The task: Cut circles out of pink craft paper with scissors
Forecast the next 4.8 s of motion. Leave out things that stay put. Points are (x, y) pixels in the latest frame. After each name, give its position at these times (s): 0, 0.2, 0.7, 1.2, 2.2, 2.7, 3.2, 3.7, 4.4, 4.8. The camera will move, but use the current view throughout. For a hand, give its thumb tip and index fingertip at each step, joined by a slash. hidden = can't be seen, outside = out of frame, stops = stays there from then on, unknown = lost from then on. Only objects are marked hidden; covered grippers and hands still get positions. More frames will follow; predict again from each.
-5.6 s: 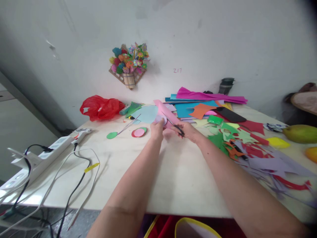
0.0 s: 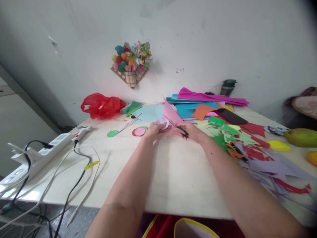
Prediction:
pink craft paper sheet: (171, 117) (171, 117) (170, 117) (171, 120) (171, 123) stops

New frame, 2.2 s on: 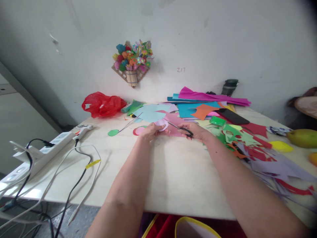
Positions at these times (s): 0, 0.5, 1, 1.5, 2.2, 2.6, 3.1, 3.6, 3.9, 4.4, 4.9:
pink craft paper sheet: (172, 123) (173, 123) (174, 123) (174, 123) (173, 123) (173, 123) (173, 123) (166, 119) (167, 119) (173, 113) (173, 115)
black-handled scissors: (183, 130) (184, 131) (182, 130) (182, 131) (182, 131) (183, 131) (184, 132) (186, 133) (178, 135) (180, 140) (180, 140)
small lavender paper circle: (162, 125) (162, 126) (164, 126) (164, 126) (164, 127) (163, 127) (162, 126) (157, 120) (157, 121) (168, 123) (171, 123)
left hand: (167, 126)/(166, 127) (167, 126)/(167, 127) (169, 127)/(169, 128) (169, 127)/(168, 128) (168, 126)/(168, 129) (168, 127)/(168, 129) (167, 126)/(166, 128) (159, 118)/(158, 118) (161, 118)/(161, 119) (174, 124)/(174, 125) (177, 125)/(176, 126)
right hand: (176, 132)/(177, 129) (178, 132)/(178, 131) (175, 132)/(177, 131) (175, 131)/(175, 129) (176, 132)/(175, 131) (177, 132)/(176, 131) (177, 134)/(178, 133) (180, 136)/(181, 135) (178, 141)/(180, 140) (173, 122)/(174, 130) (175, 125)/(177, 128)

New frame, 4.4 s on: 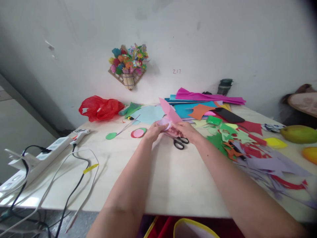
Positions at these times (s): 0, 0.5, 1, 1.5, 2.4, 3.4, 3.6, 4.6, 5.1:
pink craft paper sheet: (170, 114) (170, 117) (171, 114) (170, 115) hidden (166, 120) (167, 119) (168, 117) (186, 104)
black-handled scissors: (177, 140) (177, 140) (177, 140) (177, 140) (182, 135) (179, 129) (178, 129) (178, 126) (195, 121)
small lavender paper circle: (165, 124) (168, 124) (169, 123) (165, 122) hidden (155, 119) (158, 119) (163, 120) (164, 121)
left hand: (171, 125)/(171, 126) (174, 126)/(173, 127) (172, 121)/(170, 123) (168, 120)/(166, 121) unknown
right hand: (170, 124)/(171, 131) (172, 126)/(174, 129) (174, 123)/(175, 127) (172, 124)/(173, 130) (186, 140)/(183, 139) (172, 132)/(176, 132) (172, 132)/(174, 130) (172, 128)/(173, 126) (189, 113)/(191, 119)

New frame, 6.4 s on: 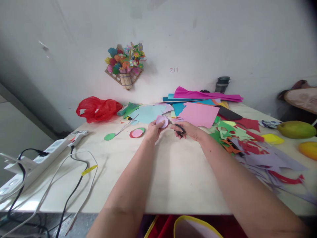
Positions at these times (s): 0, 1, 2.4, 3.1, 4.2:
small lavender paper circle: (162, 122) (161, 122) (160, 122) (159, 123) (167, 127)
left hand: (165, 121)/(165, 120) (165, 121)/(164, 120) (162, 123)/(163, 120) (161, 124)/(162, 121) (171, 128)/(170, 128)
right hand: (170, 127)/(175, 131) (170, 128)/(173, 131) (168, 131)/(174, 132) (168, 133)/(173, 132) (170, 129)/(172, 122)

